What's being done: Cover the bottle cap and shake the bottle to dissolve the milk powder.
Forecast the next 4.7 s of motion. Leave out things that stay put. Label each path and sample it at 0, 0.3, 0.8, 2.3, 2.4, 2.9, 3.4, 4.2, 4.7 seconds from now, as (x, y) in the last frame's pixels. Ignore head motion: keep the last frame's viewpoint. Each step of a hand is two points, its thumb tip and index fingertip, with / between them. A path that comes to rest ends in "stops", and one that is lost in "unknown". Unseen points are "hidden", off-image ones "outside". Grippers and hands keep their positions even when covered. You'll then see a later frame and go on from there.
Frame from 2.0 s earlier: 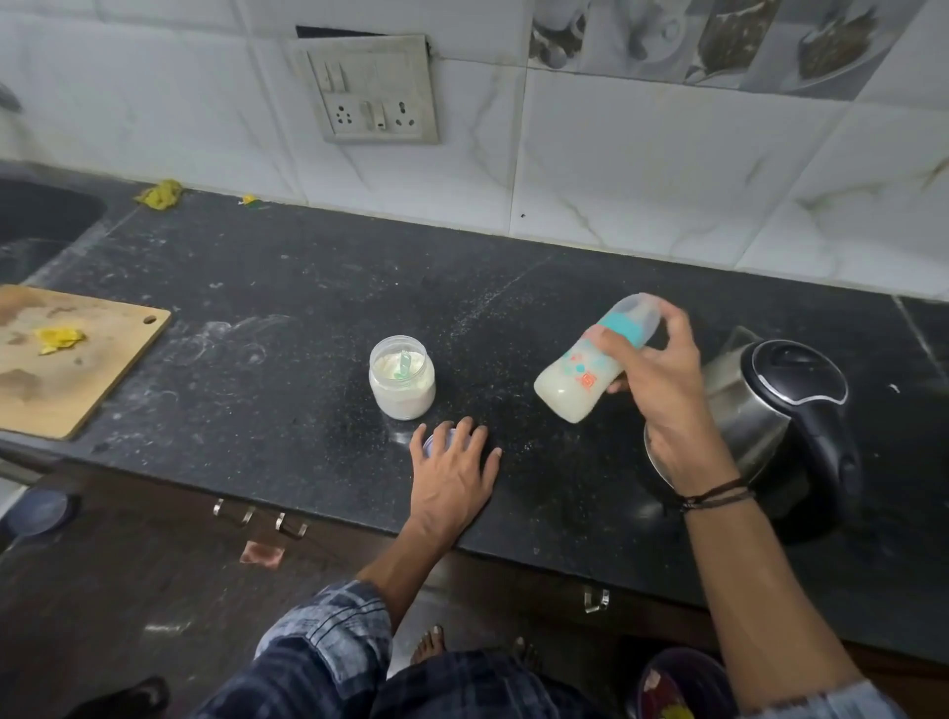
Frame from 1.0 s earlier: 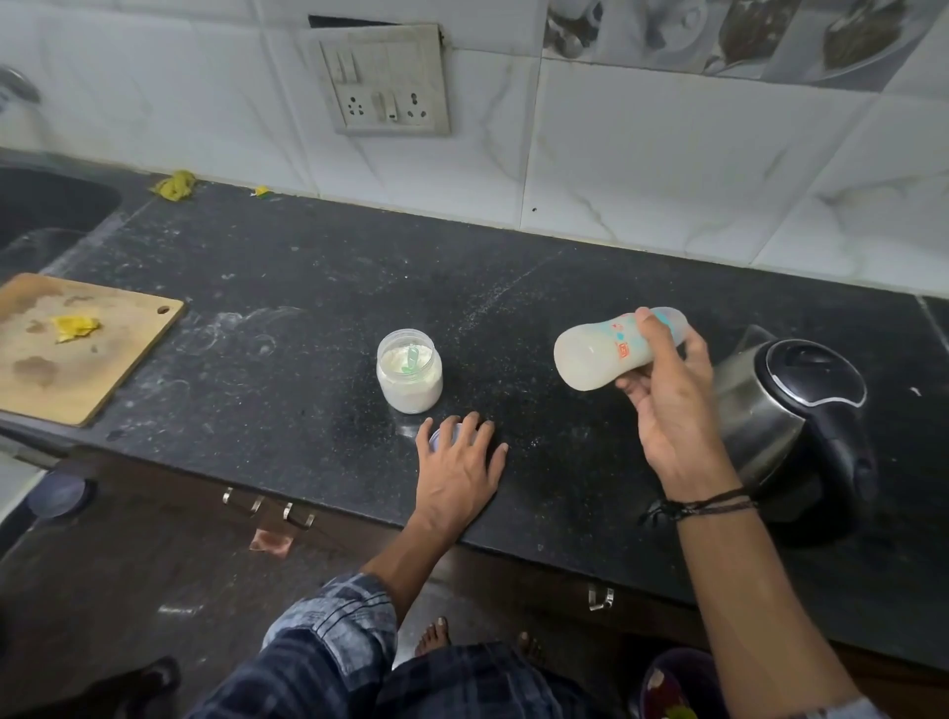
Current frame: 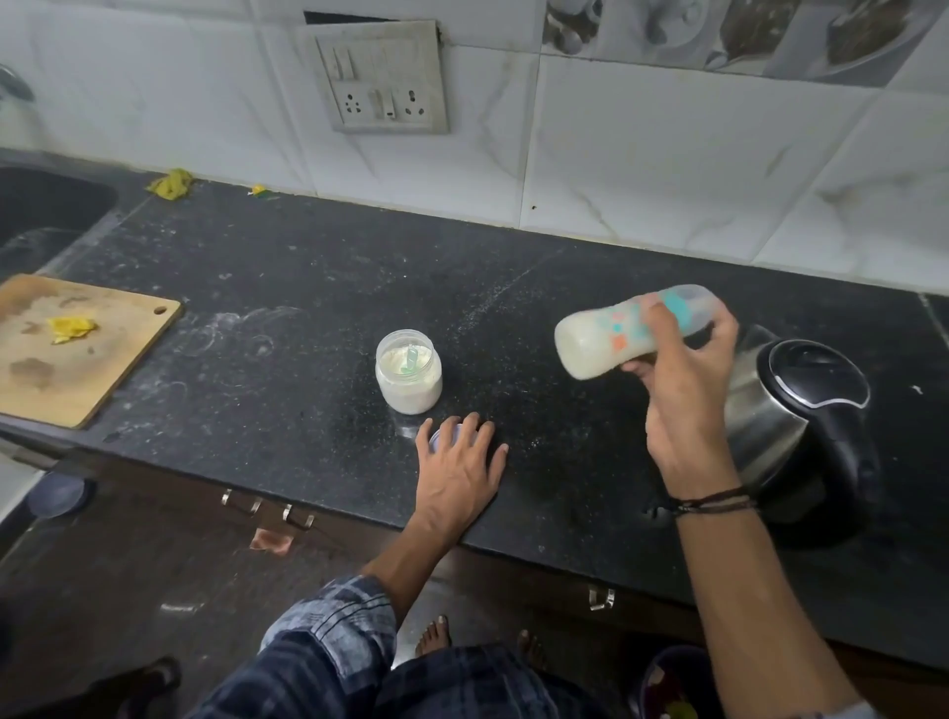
baby bottle with teal collar: (633, 331) (660, 319) (637, 337) (643, 333) (601, 360) (622, 346) (606, 357) (573, 362) (553, 388)
right hand: (648, 300)/(687, 292) (676, 290)/(709, 289) (651, 306)/(693, 293) (656, 306)/(694, 301) (618, 322)/(653, 305) (632, 320)/(666, 314) (611, 329)/(656, 308) (555, 369)/(594, 307) (536, 403)/(563, 341)

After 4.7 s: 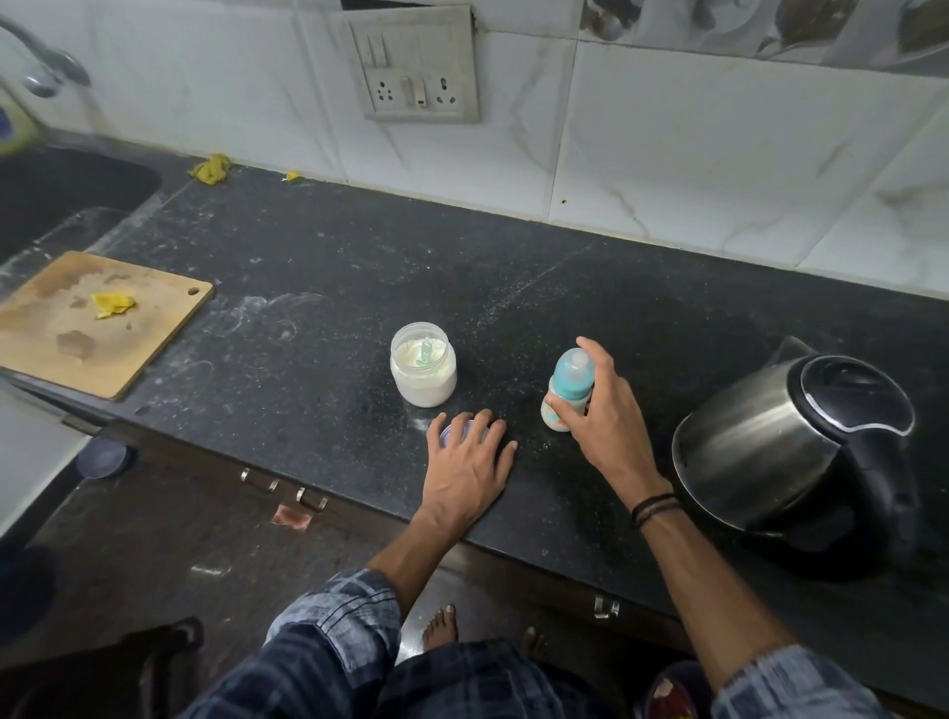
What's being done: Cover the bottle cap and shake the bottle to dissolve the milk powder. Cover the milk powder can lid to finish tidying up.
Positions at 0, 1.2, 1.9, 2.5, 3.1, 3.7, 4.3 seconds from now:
round lavender lid: (455, 433) hidden (483, 441) (459, 433) (457, 368) (423, 340) (417, 334)
left hand: (509, 443)/(496, 430) (512, 447)/(498, 433) (488, 449)/(502, 396) (467, 455)/(488, 381) (416, 395)/(379, 339) (430, 380)/(407, 329) (432, 374)/(408, 329)
right hand: (550, 404)/(581, 343) (568, 434)/(598, 413) (503, 422)/(488, 424) (462, 413)/(448, 405) (452, 363)/(473, 336) (407, 356)/(422, 311) (401, 353)/(415, 312)

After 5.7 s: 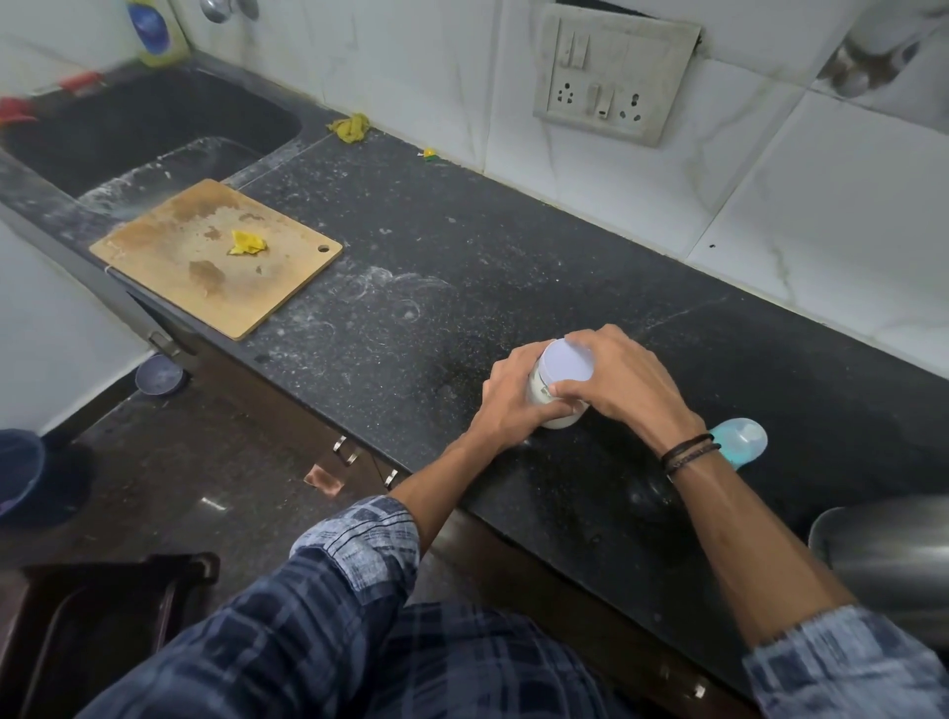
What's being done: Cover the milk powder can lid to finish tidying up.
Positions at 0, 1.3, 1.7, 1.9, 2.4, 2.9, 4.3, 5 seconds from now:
right hand: (552, 391)/(568, 340) (546, 379)/(569, 340) (538, 378)/(577, 329) (540, 377)/(581, 342) (538, 376)/(577, 339) (531, 370)/(577, 340) (544, 386)/(574, 336) (539, 377)/(561, 349)

